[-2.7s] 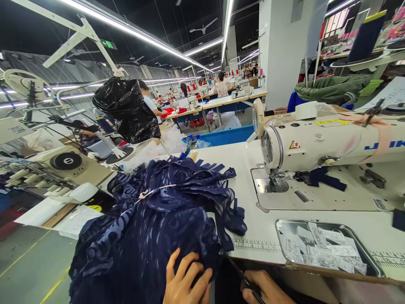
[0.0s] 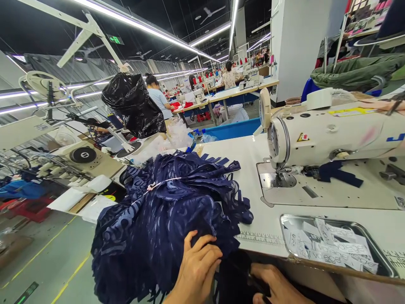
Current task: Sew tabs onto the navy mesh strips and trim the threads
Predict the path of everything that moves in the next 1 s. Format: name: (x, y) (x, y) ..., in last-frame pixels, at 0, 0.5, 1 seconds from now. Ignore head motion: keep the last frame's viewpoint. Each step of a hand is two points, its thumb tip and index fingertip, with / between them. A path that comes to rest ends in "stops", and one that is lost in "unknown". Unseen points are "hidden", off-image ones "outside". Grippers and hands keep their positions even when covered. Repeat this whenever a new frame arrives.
left hand: (215, 256)/(224, 263) (218, 256)/(226, 260) (212, 263)/(222, 251)
right hand: (248, 297)/(261, 292) (256, 300)/(261, 302) outside

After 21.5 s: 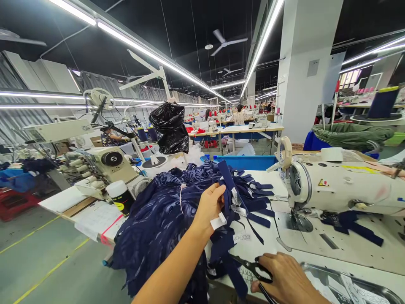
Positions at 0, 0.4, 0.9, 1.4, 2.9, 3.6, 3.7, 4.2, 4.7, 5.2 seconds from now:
tied bundle of navy mesh strips: (177, 221) (180, 219) (182, 215) (184, 210) (181, 212) (187, 205) (186, 206) (183, 209) stops
black scissors: (254, 269) (261, 252) (266, 257) (278, 270) (271, 256) (278, 250) (273, 251) (256, 244) (255, 233) (249, 247)
left hand: (229, 187)/(224, 194) (234, 191)/(229, 197) (235, 197)/(231, 203) (241, 207)/(245, 210) (227, 219)/(233, 220) (232, 196)/(230, 203) (233, 198)/(231, 205) (233, 201)/(232, 208) (232, 202)/(234, 208) (232, 210)/(231, 219)
right hand: (256, 283)/(267, 282) (262, 266)/(268, 263) (265, 268)/(275, 274) (287, 291)/(298, 293) (275, 265)/(288, 274) (277, 262)/(292, 266) (270, 262)/(286, 265) (251, 256)/(263, 253) (253, 246)/(264, 242) (248, 263)/(261, 256)

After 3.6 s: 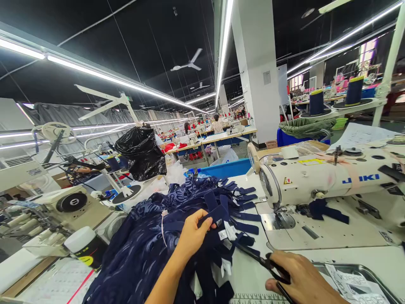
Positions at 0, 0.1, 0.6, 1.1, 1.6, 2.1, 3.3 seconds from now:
tied bundle of navy mesh strips: (163, 243) (163, 244) (158, 249) (157, 247) (157, 249) (158, 246) (163, 242)
black scissors: (267, 264) (263, 267) (247, 263) (243, 251) (241, 268) (248, 270) (252, 281)
left hand: (211, 217)/(212, 225) (213, 219)/(214, 227) (213, 223)/(214, 230) (212, 225)/(216, 230) (214, 234)/(214, 244) (217, 255)/(215, 253) (211, 259)/(213, 235)
right hand: (269, 279)/(282, 280) (263, 281)/(277, 280) (245, 279)/(256, 271) (244, 267)/(254, 258) (243, 290)/(254, 276) (252, 289)/(266, 285) (245, 296)/(266, 290)

